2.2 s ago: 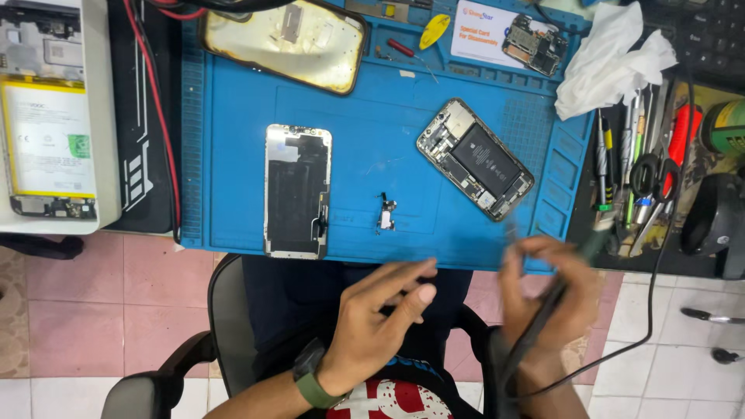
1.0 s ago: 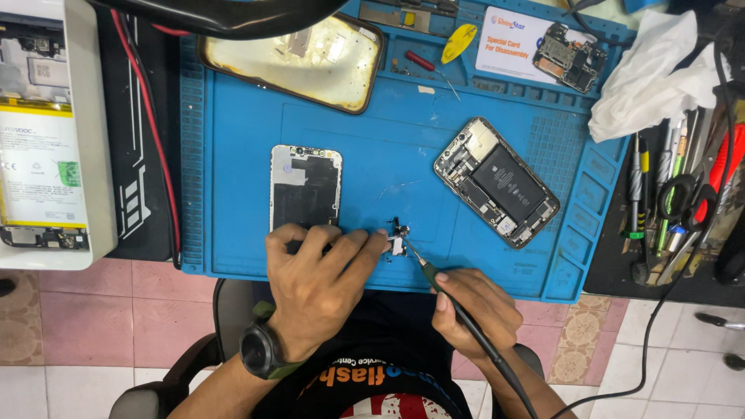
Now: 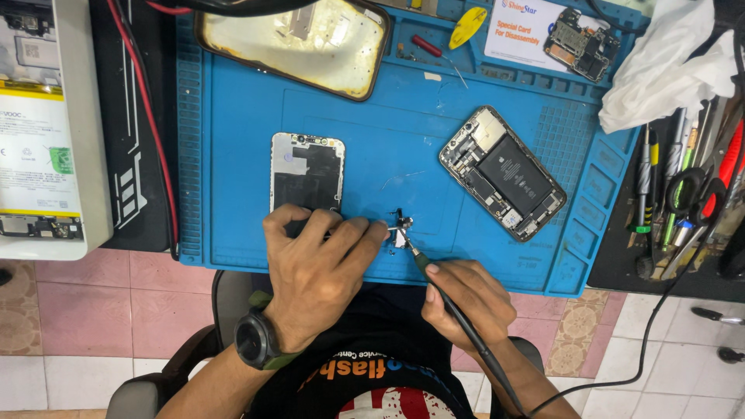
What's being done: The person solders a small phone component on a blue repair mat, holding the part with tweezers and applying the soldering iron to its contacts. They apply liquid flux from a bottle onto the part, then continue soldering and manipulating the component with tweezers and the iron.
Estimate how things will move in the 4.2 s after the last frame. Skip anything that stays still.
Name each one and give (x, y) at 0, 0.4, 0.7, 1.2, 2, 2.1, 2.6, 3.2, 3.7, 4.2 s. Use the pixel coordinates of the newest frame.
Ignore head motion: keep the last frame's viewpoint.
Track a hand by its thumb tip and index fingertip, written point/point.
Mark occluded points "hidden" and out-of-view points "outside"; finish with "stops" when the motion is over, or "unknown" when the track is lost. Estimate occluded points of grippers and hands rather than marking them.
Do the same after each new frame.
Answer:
soldering iron with green grip: (461, 319) (463, 313) (465, 309) (469, 306) (477, 301) (484, 299) (481, 296) (476, 290) (475, 286) (477, 284)
curved metal tweezers: (388, 229) (392, 222) (395, 216) (395, 207) (400, 203) (401, 204) (404, 202) (403, 195) (403, 190) (401, 189)
small phone flex component: (400, 229) (403, 222) (405, 217) (406, 209) (410, 205) (411, 205) (414, 204) (414, 198) (413, 193) (411, 193)
left hand: (369, 236)/(380, 224) (376, 232)/(383, 219) (379, 225)/(385, 214) (381, 215)/(386, 205) (385, 215)/(390, 203) (384, 214)/(390, 202) (389, 213)/(393, 200) (387, 205)/(391, 192) stops
right hand: (429, 279)/(435, 266) (431, 272)/(437, 259) (433, 268)/(439, 255) (437, 263)/(444, 250) (447, 260)/(454, 246) (453, 260)/(460, 245) (451, 255)/(457, 243) (450, 251)/(455, 237) stops

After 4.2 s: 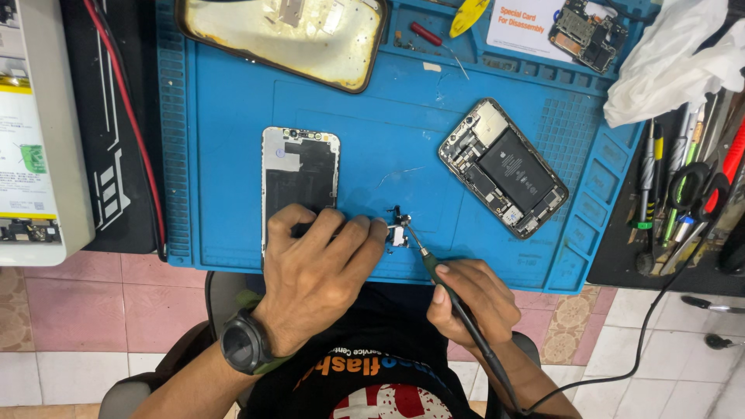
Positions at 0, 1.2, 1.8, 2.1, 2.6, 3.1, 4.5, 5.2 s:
soldering iron with green grip: (466, 319) (454, 314) (457, 316) (456, 313) (458, 313) (455, 305) (452, 299) (476, 301)
curved metal tweezers: (388, 227) (386, 219) (388, 220) (387, 216) (388, 216) (384, 209) stops
small phone flex component: (398, 228) (396, 222) (399, 223) (398, 220) (399, 220) (395, 213) (395, 208) (400, 205)
left hand: (373, 239)/(377, 226) (369, 232)/(375, 218) (370, 232)/(376, 219) (369, 229)/(375, 215) (371, 227)/(376, 215) (365, 221)/(371, 207) (363, 216)/(371, 201) (369, 216)/(371, 199)
right hand: (438, 278)/(445, 264) (422, 274)/(430, 259) (425, 275)/(432, 262) (424, 272)/(430, 259) (426, 271)/(434, 258) (427, 267)/(433, 255) (422, 263)/(429, 250) (456, 278)/(464, 259)

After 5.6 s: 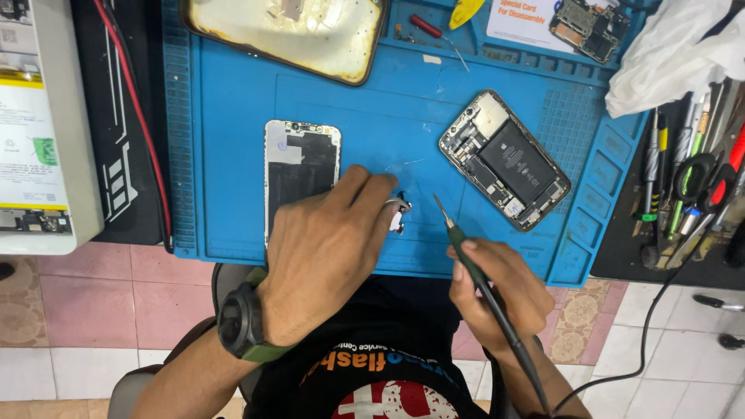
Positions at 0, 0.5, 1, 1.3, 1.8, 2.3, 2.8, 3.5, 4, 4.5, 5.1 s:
soldering iron with green grip: (487, 296) (489, 262) (485, 254) (483, 261) (463, 306) (462, 297) (456, 293) (453, 289) (450, 289) (448, 288) (436, 284)
curved metal tweezers: (391, 201) (371, 198) (380, 192) (383, 175) (381, 215) (381, 208) (373, 207) (369, 207) stops
small phone flex component: (398, 214) (386, 221) (386, 221) (386, 221) (388, 219) (392, 214) (386, 211) (384, 207) (381, 207) stops
left hand: (393, 208)/(390, 186) (371, 202)/(373, 178) (369, 192)/(385, 168) (383, 180)/(387, 159) (357, 208)/(399, 202) (367, 196)/(395, 196) (357, 194)/(387, 195) (356, 195)/(383, 193) (350, 194)/(381, 194) stops
right hand: (455, 258)/(468, 241) (455, 221)/(462, 203) (450, 217)/(458, 198) (459, 227)/(469, 208) (429, 266)/(437, 256) (428, 259)/(437, 246) (422, 254)/(430, 244) (421, 252)/(429, 243) (418, 254)/(425, 244) (417, 253)/(425, 243) (405, 251)/(414, 240)

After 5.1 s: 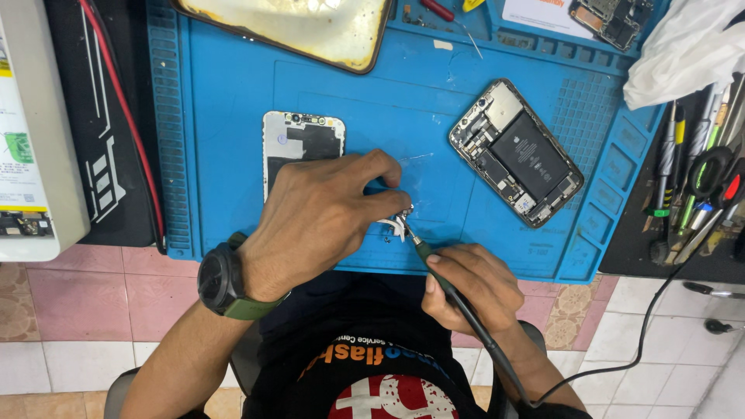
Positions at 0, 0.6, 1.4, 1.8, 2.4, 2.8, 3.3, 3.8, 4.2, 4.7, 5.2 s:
soldering iron with green grip: (461, 305) (459, 300) (475, 307) (474, 306) (490, 329) (486, 332) (481, 330) (477, 326) stops
curved metal tweezers: (385, 222) (383, 218) (385, 223) (382, 222) (378, 239) (409, 238) (404, 238) (401, 235) stops
small phone flex component: (400, 221) (398, 216) (399, 223) (398, 223) (416, 243) (423, 247) (418, 245) (415, 241) stops
left hand: (364, 206)/(401, 205) (362, 202)/(397, 201) (367, 204)/(399, 206) (361, 202)/(398, 204) (382, 249)/(396, 230) (373, 249)/(399, 235) (379, 243)/(392, 233) (368, 241)/(386, 230) stops
right hand: (426, 268)/(436, 257) (426, 265)/(437, 254) (444, 272)/(455, 258) (443, 274)/(455, 258) (460, 291)/(470, 278) (449, 291)/(459, 282) (441, 288)/(450, 280) (438, 285)/(448, 277) stops

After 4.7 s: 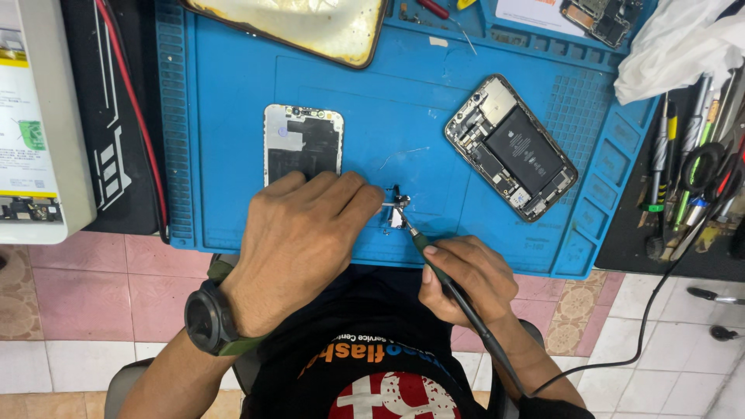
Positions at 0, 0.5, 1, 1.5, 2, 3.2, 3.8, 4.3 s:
left hand: (354, 211)/(371, 200) (358, 213)/(370, 204) (355, 213)/(368, 203) (353, 212)/(364, 206) (354, 213)/(368, 203) (369, 212)/(374, 195) stops
right hand: (424, 259)/(434, 248) (424, 257)/(434, 248) (423, 257)/(432, 248) (422, 257)/(432, 246) (421, 258)/(431, 247) (425, 255)/(432, 245) (441, 258)/(451, 246) (436, 255)/(444, 244)

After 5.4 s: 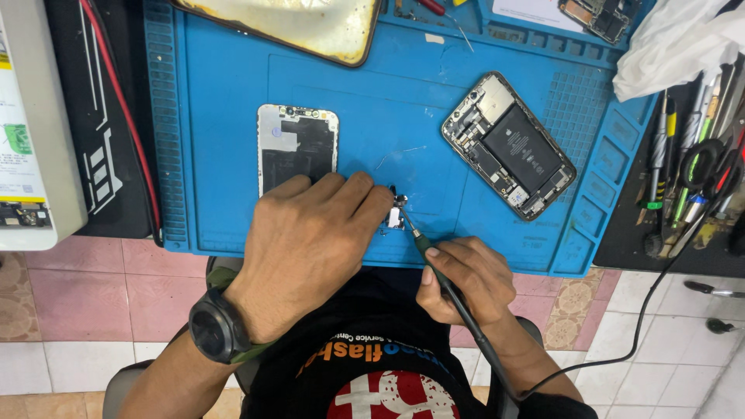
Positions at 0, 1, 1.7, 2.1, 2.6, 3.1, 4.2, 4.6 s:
soldering iron with green grip: (456, 300) (460, 296) (487, 298) (543, 316) outside outside hidden hidden
curved metal tweezers: hidden hidden hidden (428, 231) outside hidden outside outside
small phone flex component: (395, 209) (397, 207) (400, 209) (409, 216) (405, 253) (405, 253) (405, 253) (429, 245)
left hand: (366, 215)/(375, 201) (371, 210)/(379, 193) (374, 215)/(387, 198) (380, 245)/(399, 229) outside outside (438, 369)/(401, 347) outside/(463, 417)
right hand: (426, 260)/(437, 250) (429, 257)/(437, 248) (455, 261)/(463, 248) (503, 278)/(527, 257) outside outside outside (505, 360)/(511, 317)

